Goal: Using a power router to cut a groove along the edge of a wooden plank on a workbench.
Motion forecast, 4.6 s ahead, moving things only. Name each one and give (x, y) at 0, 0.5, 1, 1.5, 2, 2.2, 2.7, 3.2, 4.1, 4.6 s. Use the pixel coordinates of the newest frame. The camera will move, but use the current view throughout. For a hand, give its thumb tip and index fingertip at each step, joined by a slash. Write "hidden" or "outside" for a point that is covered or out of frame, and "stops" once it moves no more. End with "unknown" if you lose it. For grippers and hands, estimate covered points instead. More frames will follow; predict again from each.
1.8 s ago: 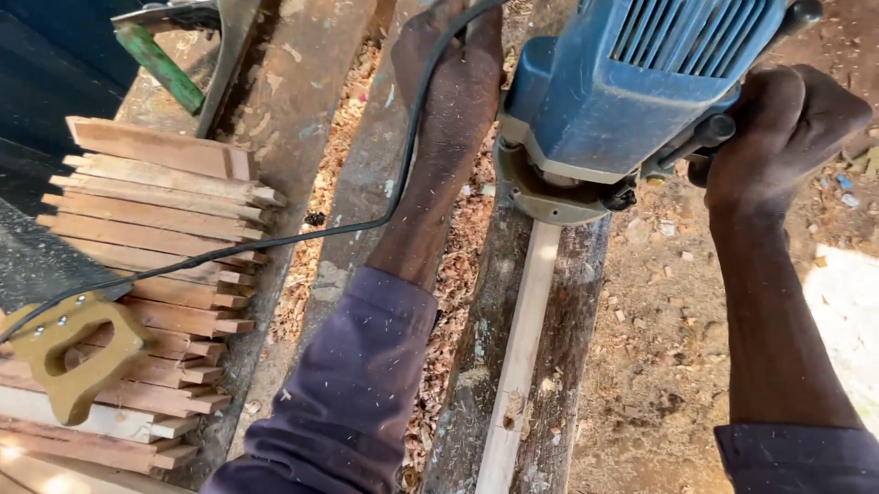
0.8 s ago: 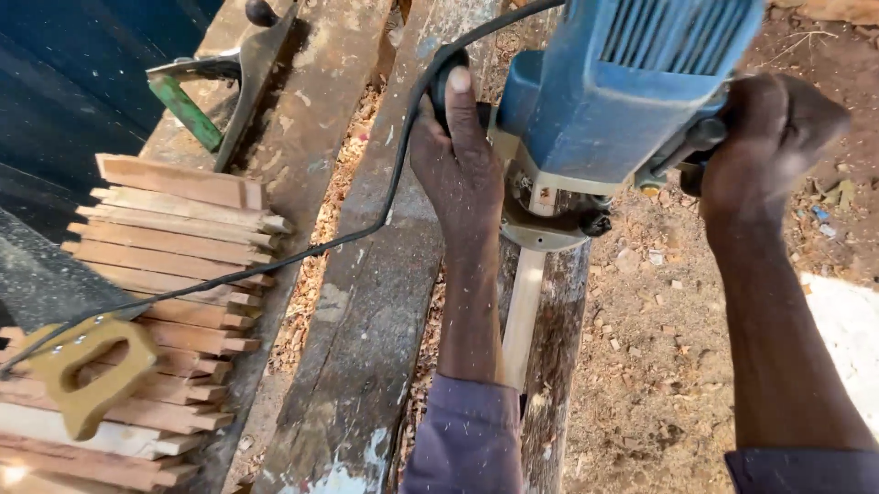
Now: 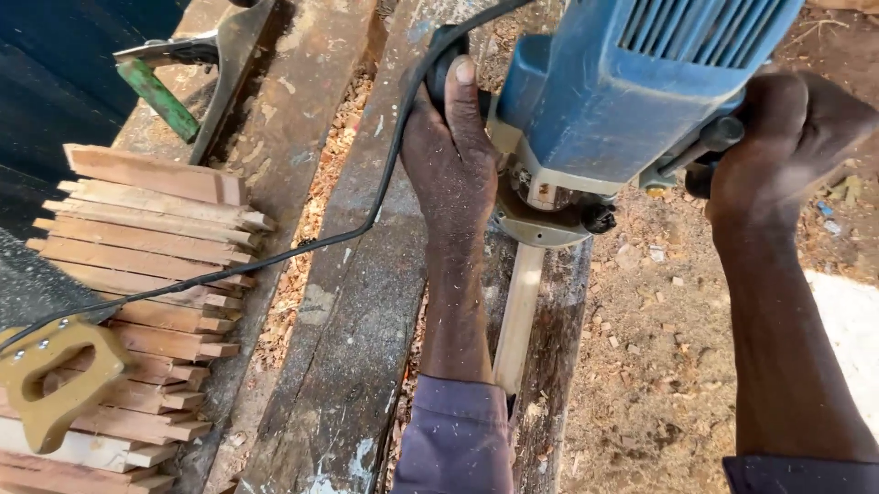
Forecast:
blue power router: (618, 107) (623, 114) (615, 123) (596, 116) (619, 94) (645, 94) (629, 93) (631, 90) (610, 110) (611, 115)
left hand: (463, 80)/(445, 53) (468, 39)/(483, 92) (456, 51)/(475, 101) (442, 42)/(465, 83) (447, 64)/(419, 45) (459, 105)/(428, 73) (455, 97)/(437, 67) (455, 8)/(495, 70) (447, 44)/(479, 97) (444, 48)/(481, 103)
right hand: (767, 77)/(766, 143) (783, 101)/(761, 142) (753, 111)/(740, 173) (756, 110)/(705, 145) (774, 73)/(743, 128) (787, 89)/(766, 142) (773, 75)/(746, 129) (779, 78)/(753, 119) (756, 93)/(733, 137) (758, 107)/(742, 146)

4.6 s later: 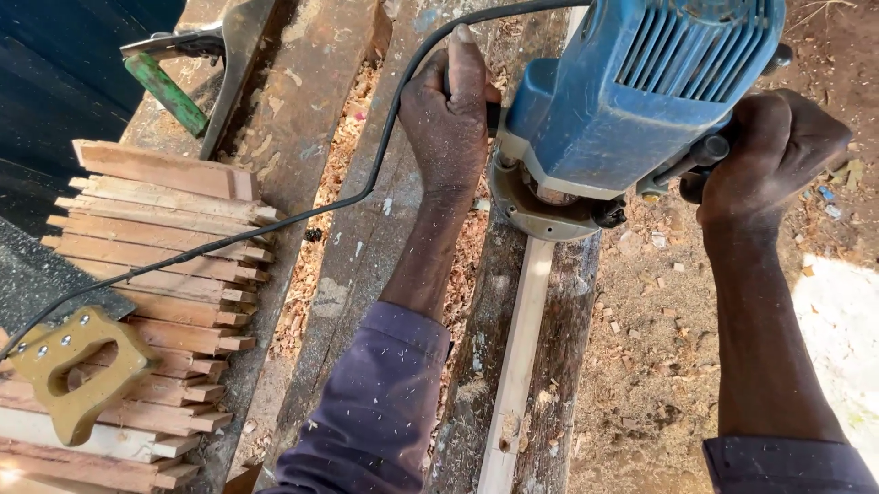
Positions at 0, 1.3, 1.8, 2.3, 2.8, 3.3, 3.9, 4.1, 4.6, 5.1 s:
blue power router: (625, 110) (643, 85) (643, 99) (643, 99) (620, 109) (617, 126) (611, 132) (616, 142) (646, 107) (644, 91)
left hand: (461, 46)/(494, 99) (464, 3)/(490, 59) (481, 65)/(436, 51) (486, 59)/(463, 29) (488, 76)/(439, 55) (487, 88)/(443, 68) (466, 118)/(473, 122) (440, 120)/(475, 127) (495, 74)/(465, 60) (494, 42)/(477, 36)
right hand: (771, 100)/(753, 138) (791, 86)/(805, 98) (789, 74)/(756, 110) (794, 76)/(761, 128) (766, 91)/(753, 130) (747, 110)/(734, 159) (743, 123)/(721, 163) (748, 134)/(721, 174) (819, 99)/(801, 127) (851, 59)/(807, 78)

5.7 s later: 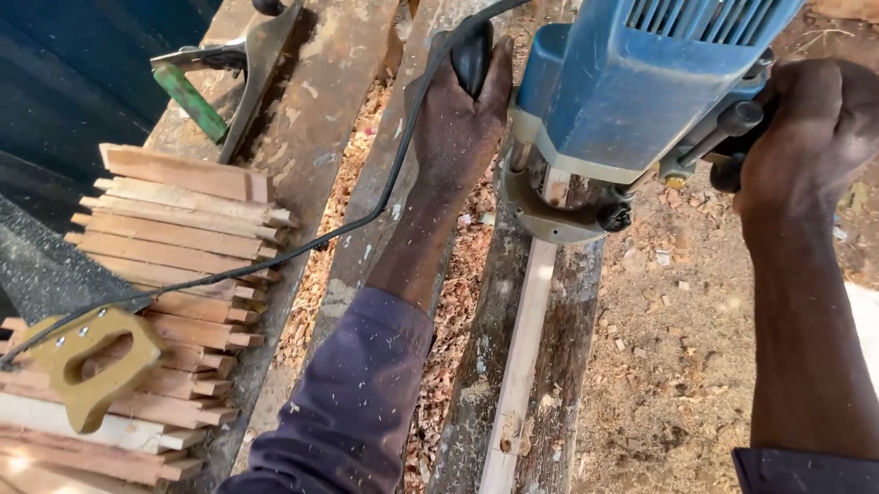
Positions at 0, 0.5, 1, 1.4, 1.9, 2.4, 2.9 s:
blue power router: (639, 96) (625, 105) (618, 115) (620, 121) (612, 124) (623, 128) (624, 112)
left hand: (509, 52)/(476, 29) (493, 65)/(474, 68) (501, 72)/(472, 44) (505, 81)/(473, 65) (500, 89)/(476, 88) (501, 92)/(483, 102) (515, 78)/(504, 52)
right hand: (800, 70)/(768, 98) (785, 76)/(766, 92) (774, 97)/(745, 118) (770, 110)/(742, 132) (741, 126)/(712, 148) (752, 129)/(734, 173) (779, 103)/(768, 138)

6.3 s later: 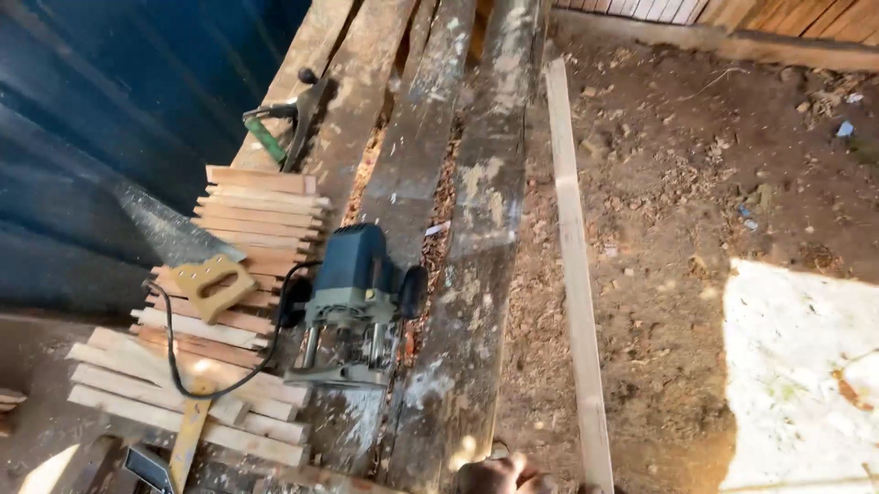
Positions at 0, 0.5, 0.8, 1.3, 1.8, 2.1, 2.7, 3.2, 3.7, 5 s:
blue power router: (352, 299) (352, 299) (352, 299) (352, 299) (352, 299) (352, 299) (346, 298) (353, 297) (312, 304) (479, 301)
long wooden plank: hidden (543, 292) (531, 308) (502, 275) (481, 282) (463, 385) stops

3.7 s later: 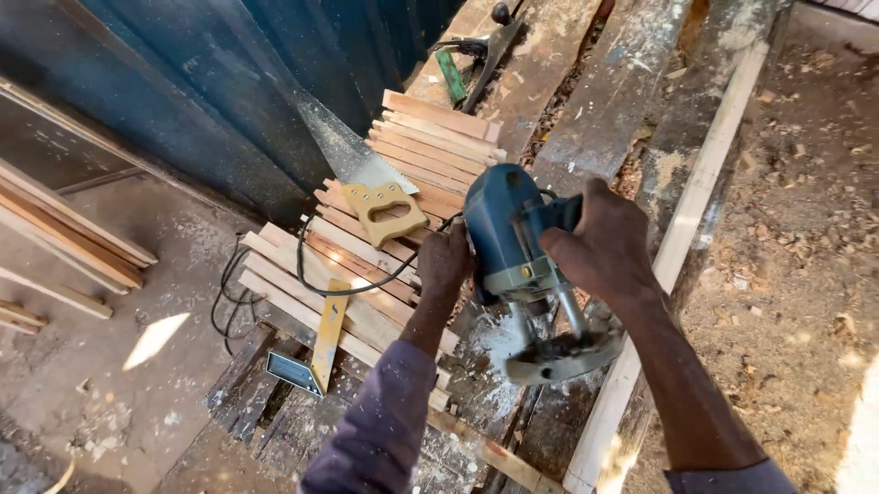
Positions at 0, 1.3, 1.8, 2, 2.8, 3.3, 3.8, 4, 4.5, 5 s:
blue power router: (529, 261) (734, 310) (722, 312) (710, 308) (709, 311) (715, 314) (711, 310) stops
left hand: (457, 223)/(465, 262) (650, 213)/(643, 247) (640, 229)/(636, 263) (625, 230)/(625, 258) (627, 236)/(627, 257) (631, 243)/(629, 255) (627, 238)/(627, 261) (624, 236)/(624, 253) (626, 233)/(623, 233) (623, 238)/(622, 238)
right hand: (551, 230)/(572, 210) (859, 320)/(820, 359) (824, 321)/(805, 344) (826, 309)/(799, 334) (813, 324)/(788, 332) (819, 322)/(787, 327) (817, 322)/(800, 326) (818, 321)/(788, 322) (812, 324)/(781, 324) (812, 322)/(779, 325)

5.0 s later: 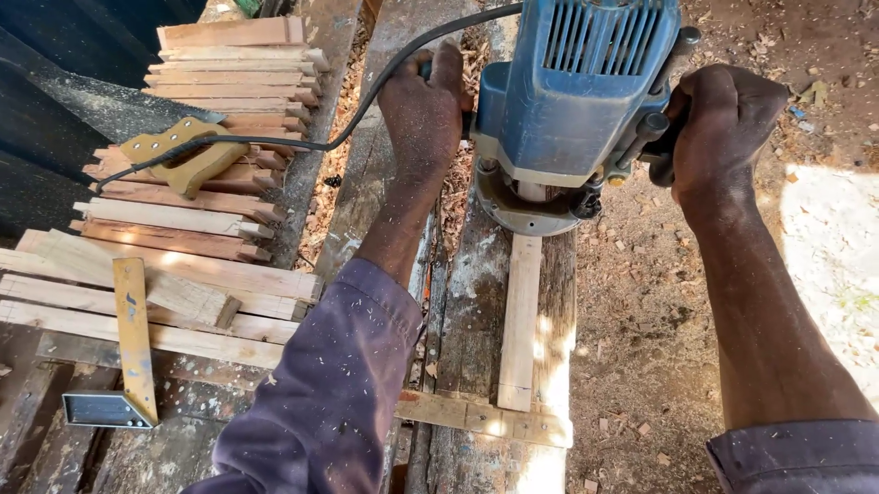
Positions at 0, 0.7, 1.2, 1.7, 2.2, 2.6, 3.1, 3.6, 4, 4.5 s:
blue power router: (574, 99) (575, 100) (573, 110) (580, 94) (577, 103) (586, 69) (583, 89) (586, 70) (597, 88) (584, 98)
left hand: (448, 49)/(458, 64) (448, 40)/(469, 100) (450, 55)/(468, 97) (455, 32)/(474, 80) (462, 43)/(478, 84) (445, 13)/(451, 72) (427, 33)/(455, 75) (425, 11)/(448, 59) (439, 25)/(454, 85) (441, 42)/(454, 81)
right hand: (699, 75)/(667, 101) (695, 81)/(674, 105) (699, 87)/(674, 117) (715, 72)/(678, 104) (693, 88)/(666, 121) (717, 44)/(692, 86) (709, 64)/(678, 93) (719, 46)/(705, 100) (715, 71)/(717, 122) (695, 80)/(690, 124)

